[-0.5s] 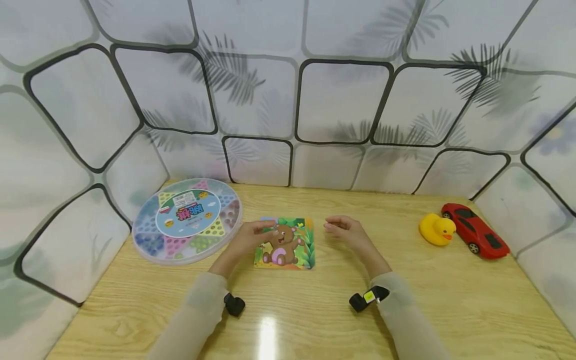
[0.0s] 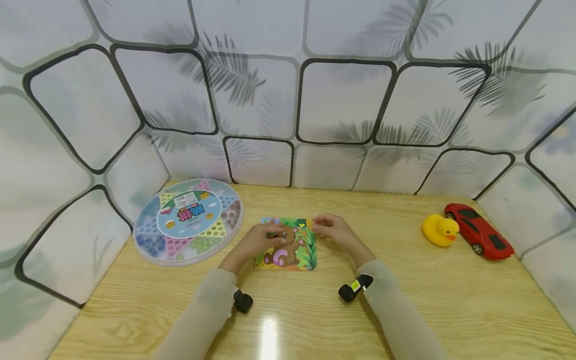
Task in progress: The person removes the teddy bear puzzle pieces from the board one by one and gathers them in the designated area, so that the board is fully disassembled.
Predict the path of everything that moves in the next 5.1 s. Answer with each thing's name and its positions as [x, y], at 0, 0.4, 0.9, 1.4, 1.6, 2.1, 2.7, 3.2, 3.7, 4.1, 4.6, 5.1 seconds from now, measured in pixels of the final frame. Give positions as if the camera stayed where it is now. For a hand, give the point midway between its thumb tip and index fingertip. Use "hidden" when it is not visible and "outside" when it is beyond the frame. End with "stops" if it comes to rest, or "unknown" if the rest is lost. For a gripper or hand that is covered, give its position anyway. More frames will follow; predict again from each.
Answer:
green corner puzzle piece with yellow butterfly: [304, 227] [304, 227] [304, 227] [304, 226] [304, 225] [303, 225] [303, 226] [304, 225] [320, 216] [331, 208] stops
right hand: [312, 223] [307, 226] [306, 230] [304, 228] [304, 228] [305, 227] [304, 225] [308, 223] [323, 213] [334, 206] stops

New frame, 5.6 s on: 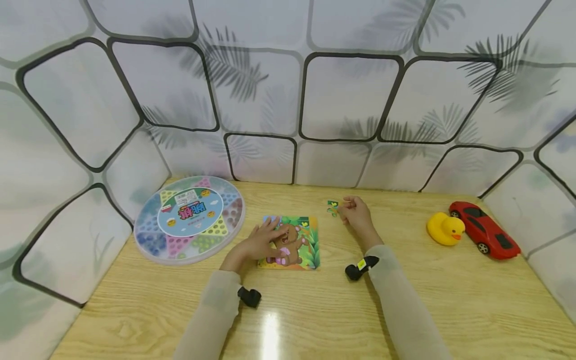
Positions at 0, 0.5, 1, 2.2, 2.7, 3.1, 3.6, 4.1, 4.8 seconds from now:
right hand: [340, 203] [327, 209] [302, 222] [298, 229] [298, 230] [298, 229] [299, 227] stops

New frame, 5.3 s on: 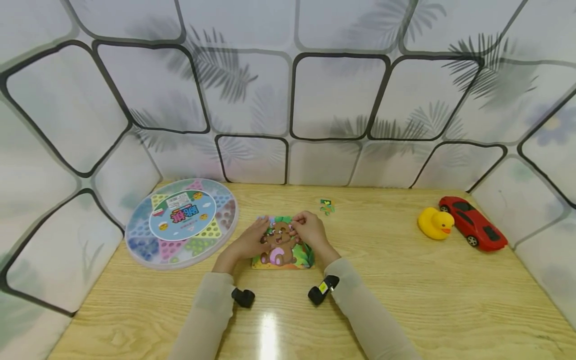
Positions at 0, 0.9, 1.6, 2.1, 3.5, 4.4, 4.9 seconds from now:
green and brown bear-head puzzle piece: [284, 223] [303, 217] [340, 209] [349, 207] stops
right hand: [291, 223] [312, 215] [348, 206] [358, 205] [360, 205] [318, 216] [285, 222]

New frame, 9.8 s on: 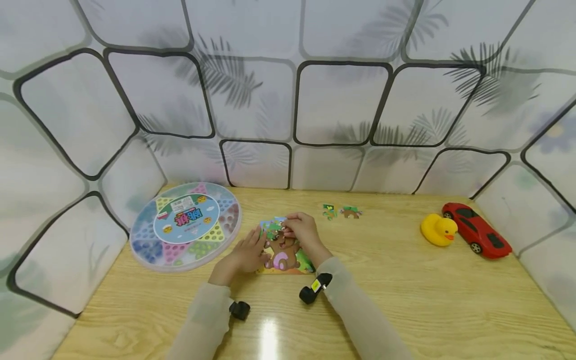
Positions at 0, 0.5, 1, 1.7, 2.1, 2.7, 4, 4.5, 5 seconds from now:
blue, purple and green corner puzzle piece: [272, 229] [320, 218] [362, 215] [372, 212] stops
right hand: [285, 219] [325, 211] [368, 208] [379, 206] [380, 207] [380, 206] [338, 224] [314, 236] [308, 242]

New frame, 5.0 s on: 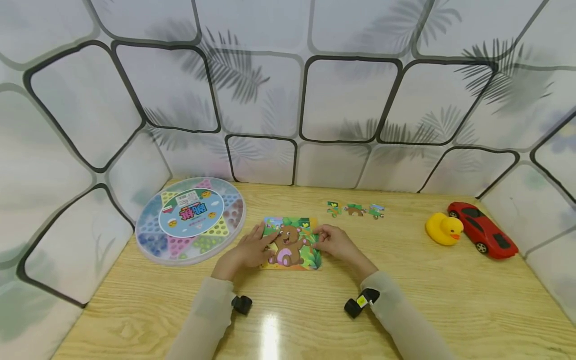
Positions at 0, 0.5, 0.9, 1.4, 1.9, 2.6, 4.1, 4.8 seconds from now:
leafy green puzzle piece with bear paw: [309, 243] [309, 242] [308, 242] [308, 240] [308, 240] [310, 238] [337, 227] [336, 224]
right hand: [312, 239] [311, 241] [312, 240] [313, 238] [312, 236] [316, 234] [345, 222] [338, 223]

